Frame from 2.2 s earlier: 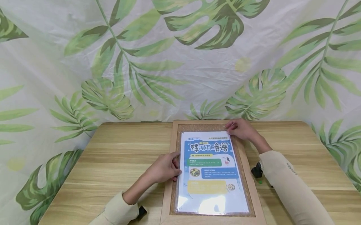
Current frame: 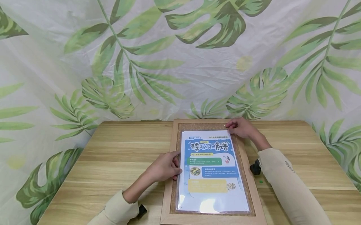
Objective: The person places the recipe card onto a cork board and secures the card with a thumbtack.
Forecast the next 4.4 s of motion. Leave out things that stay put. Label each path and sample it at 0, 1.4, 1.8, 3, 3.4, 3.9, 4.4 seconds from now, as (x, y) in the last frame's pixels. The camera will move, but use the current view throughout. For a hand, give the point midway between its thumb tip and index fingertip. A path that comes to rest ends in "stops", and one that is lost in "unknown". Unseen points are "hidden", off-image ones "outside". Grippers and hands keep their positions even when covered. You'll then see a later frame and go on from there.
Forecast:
right hand: (220, 129) (225, 136) (228, 141) (237, 153) (241, 160) (245, 168) (248, 174)

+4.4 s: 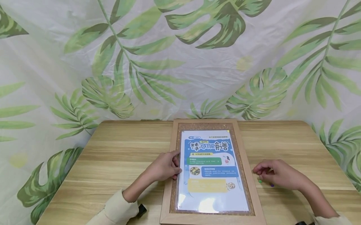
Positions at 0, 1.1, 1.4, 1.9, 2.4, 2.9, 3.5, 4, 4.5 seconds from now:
right hand: (248, 173) (249, 179) (249, 179) (246, 176) (239, 175) (230, 172) (215, 176) (204, 181) (191, 189)

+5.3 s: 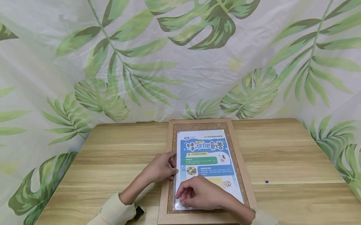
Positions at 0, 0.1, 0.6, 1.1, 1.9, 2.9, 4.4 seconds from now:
right hand: (174, 201) (173, 201) (169, 204) (169, 204) (170, 202) (170, 202) (187, 196)

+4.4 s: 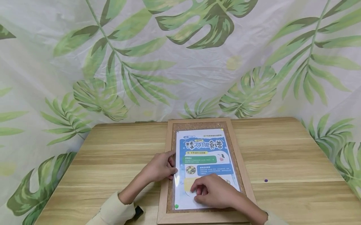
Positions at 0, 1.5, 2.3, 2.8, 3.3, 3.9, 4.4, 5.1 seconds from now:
right hand: (187, 195) (233, 176) (252, 173) (255, 178) (255, 180) (255, 180) (247, 179) (235, 192)

